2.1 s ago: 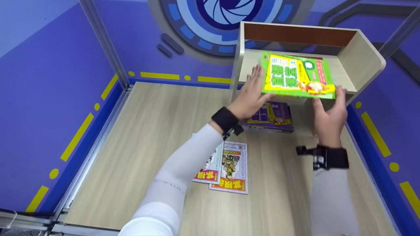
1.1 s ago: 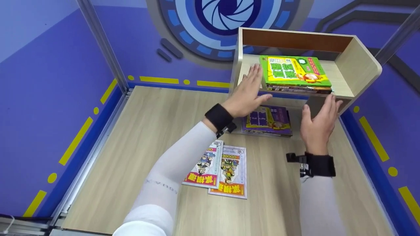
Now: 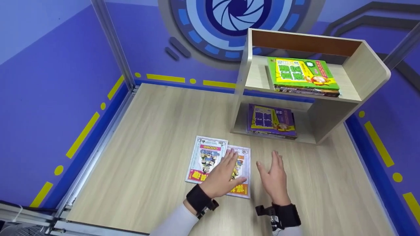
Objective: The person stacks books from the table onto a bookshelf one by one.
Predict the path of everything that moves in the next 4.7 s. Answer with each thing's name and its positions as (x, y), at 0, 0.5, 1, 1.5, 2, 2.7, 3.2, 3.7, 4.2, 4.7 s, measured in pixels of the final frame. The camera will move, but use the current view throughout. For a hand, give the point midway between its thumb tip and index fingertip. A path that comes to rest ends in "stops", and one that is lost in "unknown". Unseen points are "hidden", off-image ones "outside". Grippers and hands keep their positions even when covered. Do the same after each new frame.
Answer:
white book with pink title band: (207, 161) (207, 161) (206, 161) (206, 160) (211, 156) (226, 179) (234, 172) (245, 161) (249, 155) (255, 150)
left hand: (243, 166) (216, 167) (204, 168) (202, 171) (203, 161) (215, 172) (216, 160) (224, 158) (221, 153) (232, 154)
right hand: (268, 158) (245, 162) (230, 165) (231, 166) (238, 164) (255, 162) (258, 165) (269, 164) (277, 164) (278, 162)

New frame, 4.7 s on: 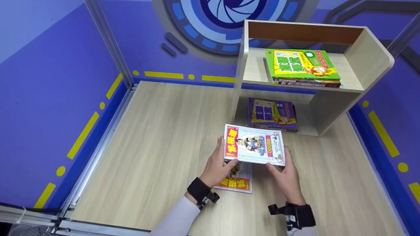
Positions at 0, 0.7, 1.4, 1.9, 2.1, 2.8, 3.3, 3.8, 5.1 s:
white book with pink title band: (254, 145) (274, 116) stops
white book with orange title band: (236, 173) (236, 173) (236, 173) (236, 173) (236, 173) (236, 173) (236, 173) (236, 173) (231, 164)
left hand: (232, 150) (255, 123) (257, 119) (258, 134) (253, 145) (234, 157) (232, 154) (230, 171) (228, 170)
right hand: (279, 156) (295, 129) (297, 122) (291, 139) (282, 150) (257, 166) (255, 169) (257, 169) (250, 172)

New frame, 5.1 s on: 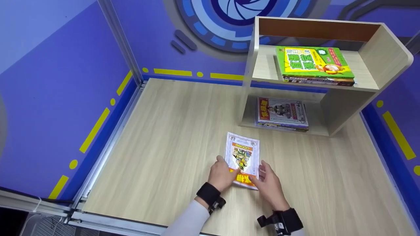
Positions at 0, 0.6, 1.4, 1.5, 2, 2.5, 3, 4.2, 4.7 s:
white book with orange title band: (242, 161) (239, 158) (248, 185) (248, 181) (255, 171) (259, 167) (260, 156) (308, 88) hidden
left hand: (235, 168) (230, 162) (235, 175) (234, 167) (231, 154) (237, 163) (233, 150) (276, 98) unknown
right hand: (258, 170) (266, 167) (266, 168) (269, 166) (281, 161) (284, 162) (293, 161) (343, 109) unknown

